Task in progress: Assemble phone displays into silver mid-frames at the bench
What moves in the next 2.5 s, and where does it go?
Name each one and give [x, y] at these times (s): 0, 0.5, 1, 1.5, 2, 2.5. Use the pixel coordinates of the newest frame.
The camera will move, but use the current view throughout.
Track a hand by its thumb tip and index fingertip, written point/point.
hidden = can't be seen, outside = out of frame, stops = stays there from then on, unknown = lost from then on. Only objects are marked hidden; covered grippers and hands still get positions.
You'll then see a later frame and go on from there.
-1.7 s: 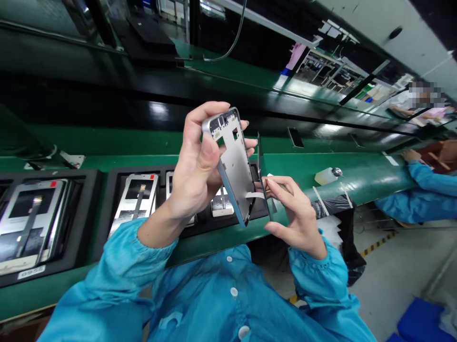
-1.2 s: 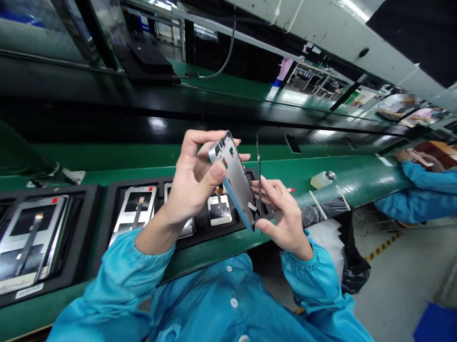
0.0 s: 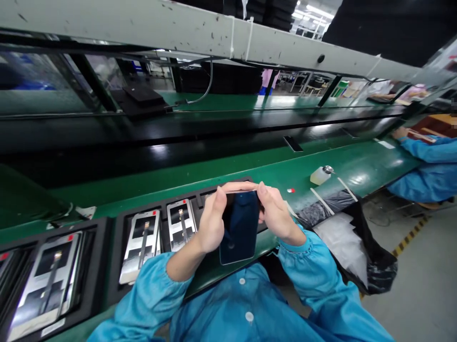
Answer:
silver phone mid-frame: [239, 224] [242, 229] [241, 228] [205, 201] [204, 193] [200, 186]
black phone display panel: [239, 226] [242, 231] [241, 230] [206, 200] [204, 192] [201, 184]
left hand: [222, 183]/[252, 197] [228, 194]/[256, 191] [263, 209]/[258, 188] [188, 156]/[191, 150] [176, 149]/[187, 147] [184, 138]/[203, 143]
right hand: [259, 182]/[231, 197] [257, 192]/[258, 221] [255, 181]/[257, 216] [235, 222]/[242, 248] [221, 223]/[233, 242] [204, 241]/[215, 239]

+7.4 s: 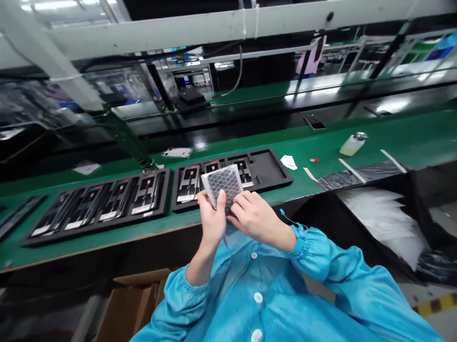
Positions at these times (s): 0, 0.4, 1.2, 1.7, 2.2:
bundle of bubble-wrapped displays: [224, 195] [214, 153] [246, 148] [272, 142] [270, 150]
left hand: [221, 190]/[211, 194] [207, 145]/[215, 149] [247, 130]/[249, 137] [271, 150]/[261, 150] [258, 143]/[258, 147]
right hand: [224, 218]/[232, 217] [263, 207]/[272, 212] [319, 164]/[330, 153] [263, 142]/[264, 143] [266, 145]/[263, 140]

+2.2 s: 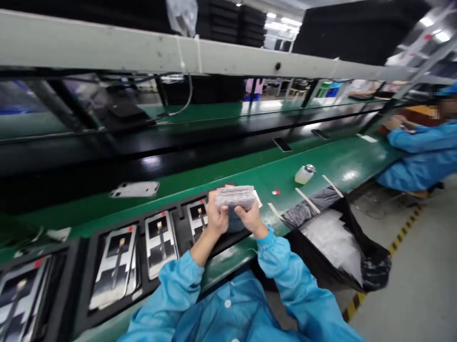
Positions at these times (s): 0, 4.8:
bundle of bubble-wrapped displays: [236, 202] [336, 227]
left hand: [222, 202]/[222, 192] [217, 207]/[202, 190]
right hand: [233, 205]/[226, 183] [324, 232]/[335, 225]

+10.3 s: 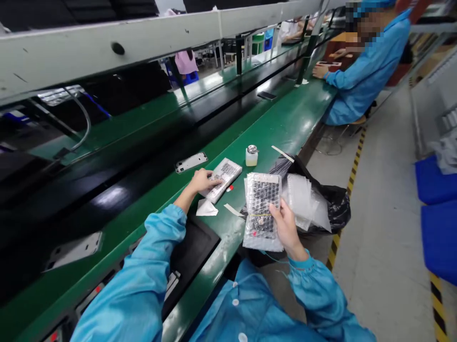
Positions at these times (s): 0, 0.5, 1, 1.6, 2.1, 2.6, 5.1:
bundle of bubble-wrapped displays: [263, 211] [196, 221] [137, 227] [168, 237] [150, 242] [160, 229] [304, 202]
left hand: [221, 168]/[219, 172] [198, 207]/[198, 207] [103, 233]/[127, 219] [175, 247]/[167, 231] [140, 257]/[153, 222] [144, 265]/[160, 218] [202, 153]/[193, 139]
right hand: [269, 204]/[265, 197] [199, 236]/[200, 226] [230, 246]/[243, 249] [225, 212]/[232, 184] [139, 258]/[149, 215] [154, 254]/[165, 219] [299, 201]/[297, 202]

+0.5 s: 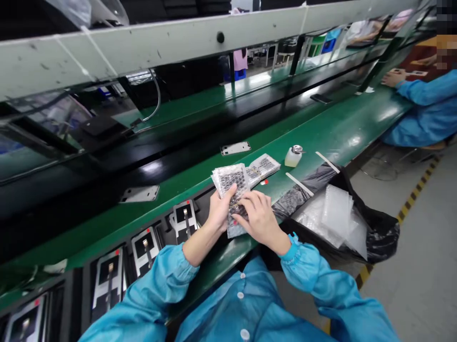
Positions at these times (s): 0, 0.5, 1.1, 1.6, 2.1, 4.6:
bundle of bubble-wrapped displays: [233, 197] [190, 185] [208, 202] [200, 200] [207, 192] [341, 213]
left hand: [241, 183]/[236, 186] [172, 180]/[182, 178] [215, 211]/[206, 198] [196, 206]/[199, 187] [198, 213]/[205, 185] [246, 139]/[239, 125]
right hand: [232, 211]/[234, 203] [260, 227]/[270, 235] [263, 195]/[271, 173] [198, 205]/[199, 179] [202, 210]/[207, 187] [336, 210]/[332, 212]

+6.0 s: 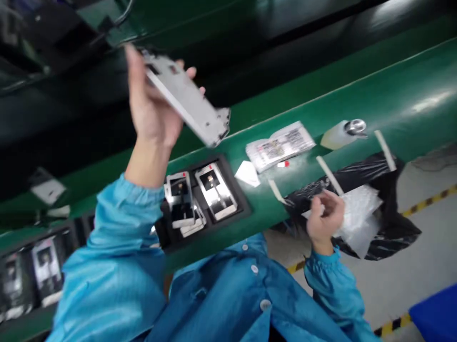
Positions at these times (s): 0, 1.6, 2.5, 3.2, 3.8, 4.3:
silver phone mid-frame: [184, 97] [169, 251] [178, 229] [127, 267] [137, 229] [107, 195]
black phone display panel: [216, 190] [176, 203] [185, 181] [143, 196] [193, 177] [238, 198]
left hand: [146, 54]/[176, 63] [152, 242]/[188, 199] [168, 205]/[195, 181] [45, 221]/[170, 181] [2, 187]/[121, 152] outside
right hand: [312, 203]/[318, 197] [180, 198]/[191, 177] [275, 169]/[275, 175] [290, 161]/[293, 167] [179, 217]/[191, 201] [214, 264]/[207, 205]

